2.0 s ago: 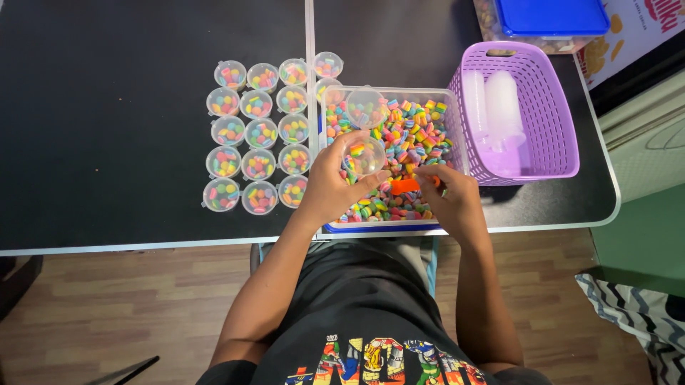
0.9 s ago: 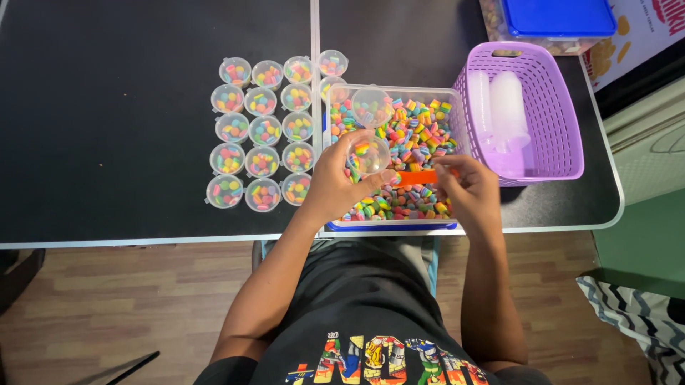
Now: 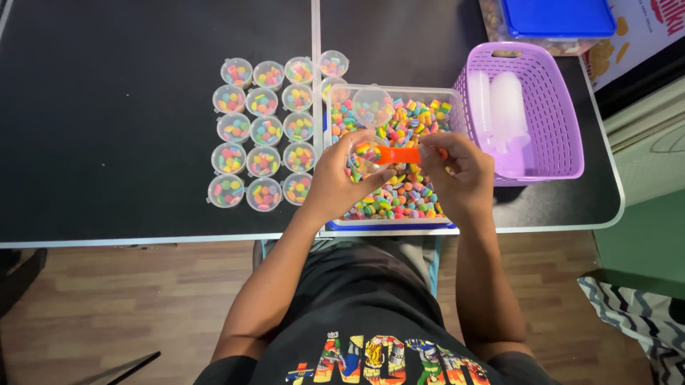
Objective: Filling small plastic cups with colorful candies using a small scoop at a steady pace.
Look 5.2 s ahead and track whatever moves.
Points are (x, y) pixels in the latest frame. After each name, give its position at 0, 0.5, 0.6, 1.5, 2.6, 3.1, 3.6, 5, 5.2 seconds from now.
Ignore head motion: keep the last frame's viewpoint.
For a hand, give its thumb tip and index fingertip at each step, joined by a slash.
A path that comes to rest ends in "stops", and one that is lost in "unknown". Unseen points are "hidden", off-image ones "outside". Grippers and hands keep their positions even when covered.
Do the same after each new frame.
orange plastic scoop: (399, 155) (390, 159) (391, 158) (387, 158) (401, 153) (379, 154) (416, 149) (404, 192) (404, 195)
right hand: (424, 147)/(423, 139) (419, 155)/(410, 157) (420, 154)/(411, 157) (417, 152)/(406, 155) (430, 146)/(422, 151) (409, 146)/(402, 152) (446, 144)/(441, 148) (421, 183)/(415, 178) (419, 185)/(411, 181)

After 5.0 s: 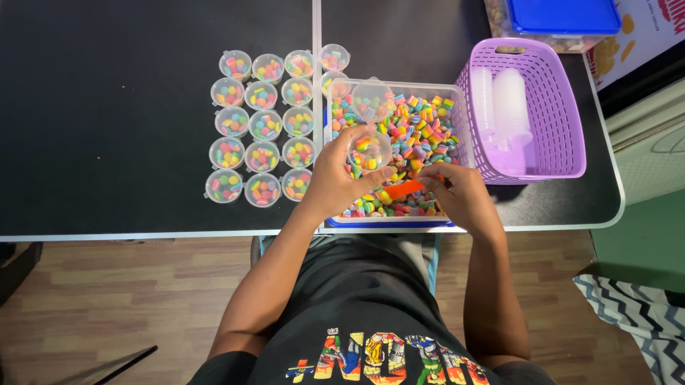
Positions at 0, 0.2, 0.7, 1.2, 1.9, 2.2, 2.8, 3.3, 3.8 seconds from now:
orange plastic scoop: (405, 189) (404, 192) (406, 191) (405, 190) (420, 179) (403, 175) stops
right hand: (422, 180)/(416, 176) (420, 182)/(412, 179) (421, 180)/(416, 177) (423, 178)/(416, 173) (439, 173)/(432, 169) (417, 170)/(410, 165) (420, 162)/(414, 155) (414, 164)/(411, 158) (418, 159)/(414, 159)

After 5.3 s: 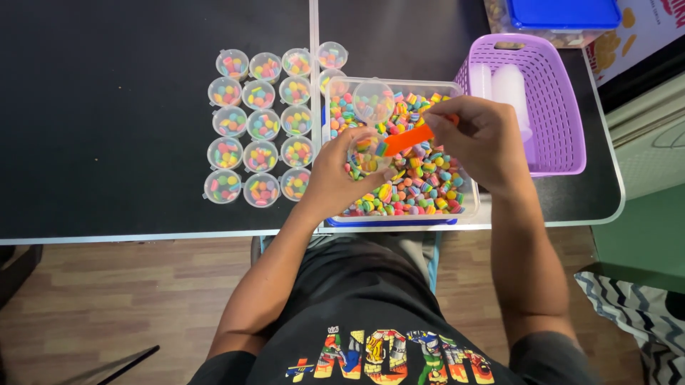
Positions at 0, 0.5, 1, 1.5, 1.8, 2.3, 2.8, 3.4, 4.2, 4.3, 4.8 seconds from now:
orange plastic scoop: (408, 139) (395, 140) (397, 147) (421, 170) (412, 176) (426, 177) (421, 179) (409, 180) (411, 175) (415, 172) (417, 142)
right hand: (431, 121)/(426, 115) (419, 129)/(405, 118) (414, 142)/(407, 135) (445, 163)/(441, 160) (427, 173)/(423, 170) (443, 170)/(438, 170) (441, 176)/(432, 172) (427, 171)/(422, 169) (427, 156)/(423, 158) (435, 150)/(430, 150) (446, 125)/(443, 124)

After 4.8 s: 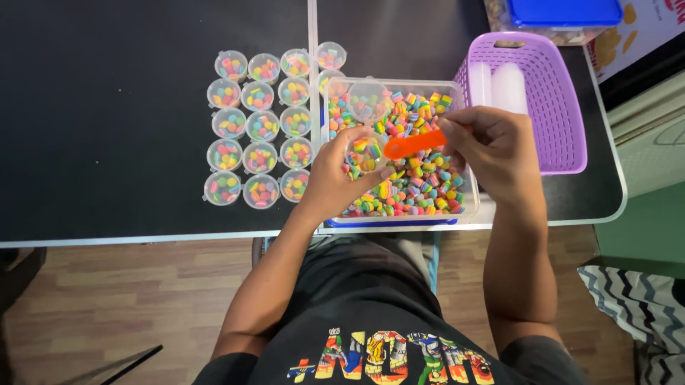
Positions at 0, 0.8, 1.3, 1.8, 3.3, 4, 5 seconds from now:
orange plastic scoop: (415, 143) (403, 143) (424, 186) (391, 178) (429, 145) (393, 147) (409, 177)
small clear cup with hinged lid: (367, 153) (367, 152) (368, 152) (369, 154) (368, 153) (369, 154) (381, 175)
left hand: (392, 171)/(370, 132) (392, 173)/(372, 133) (391, 172)/(370, 132) (393, 171)/(373, 131) (391, 170)/(373, 133) (394, 171)/(373, 134) (391, 198)/(387, 156)
right hand: (444, 126)/(441, 124) (429, 138)/(424, 131) (448, 180)/(442, 172) (403, 168)/(395, 166) (458, 126)/(454, 131) (418, 141)/(413, 138) (417, 148)/(424, 112)

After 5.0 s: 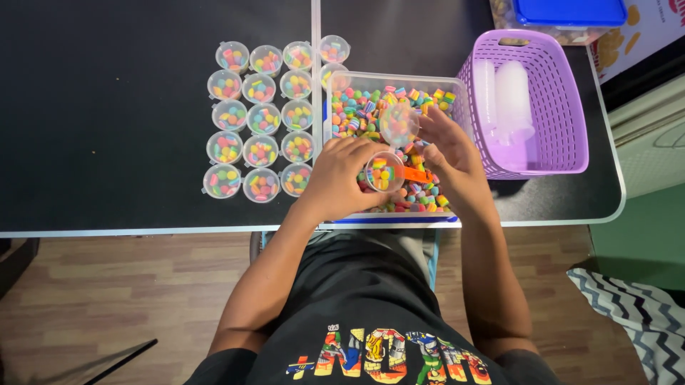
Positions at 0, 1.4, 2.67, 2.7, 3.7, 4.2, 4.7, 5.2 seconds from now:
left hand: (395, 196)/(391, 153) (398, 207)/(389, 134) (389, 189)/(393, 158) (389, 190)/(392, 157) (381, 184)/(389, 169) (384, 183)/(395, 159) (383, 186)/(392, 164) (384, 187)/(393, 168)
right hand: (422, 145)/(429, 109) (376, 183)/(383, 176) (388, 181)/(402, 180) (389, 180)/(403, 181) (387, 182)/(391, 177) (389, 180)/(397, 173) (386, 183)/(397, 175) (388, 186)/(396, 179)

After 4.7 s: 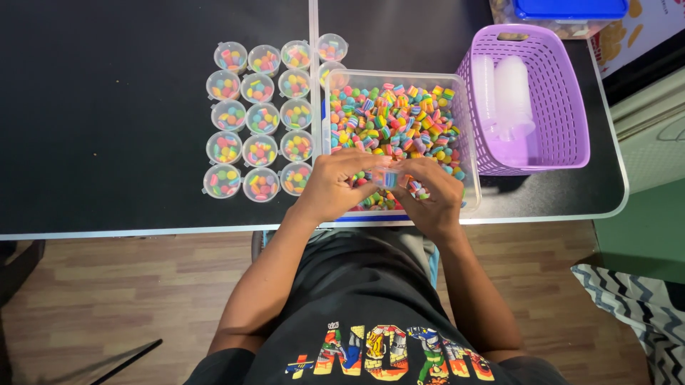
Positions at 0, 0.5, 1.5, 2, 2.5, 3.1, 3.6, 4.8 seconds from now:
small clear cup with hinged lid: (386, 175) (388, 176) (385, 156) (410, 18) (376, 31) (365, 4) stops
small clear cup with hinged lid: hidden hidden hidden hidden hidden hidden (513, 99) (532, 77)
left hand: (382, 183)/(391, 161) (383, 184)/(391, 165) (379, 169)/(391, 162) (386, 178)/(381, 141) (392, 176)/(388, 144) (381, 161)/(377, 129) (384, 136)/(377, 104) (382, 135)/(378, 110)
right hand: (385, 179)/(395, 172) (387, 183)/(395, 176) (400, 165)/(399, 158) (423, 61)/(416, 54) (399, 60)/(386, 65) (454, 19)/(447, 13) (510, 113)/(510, 93) (553, 53)/(547, 57)

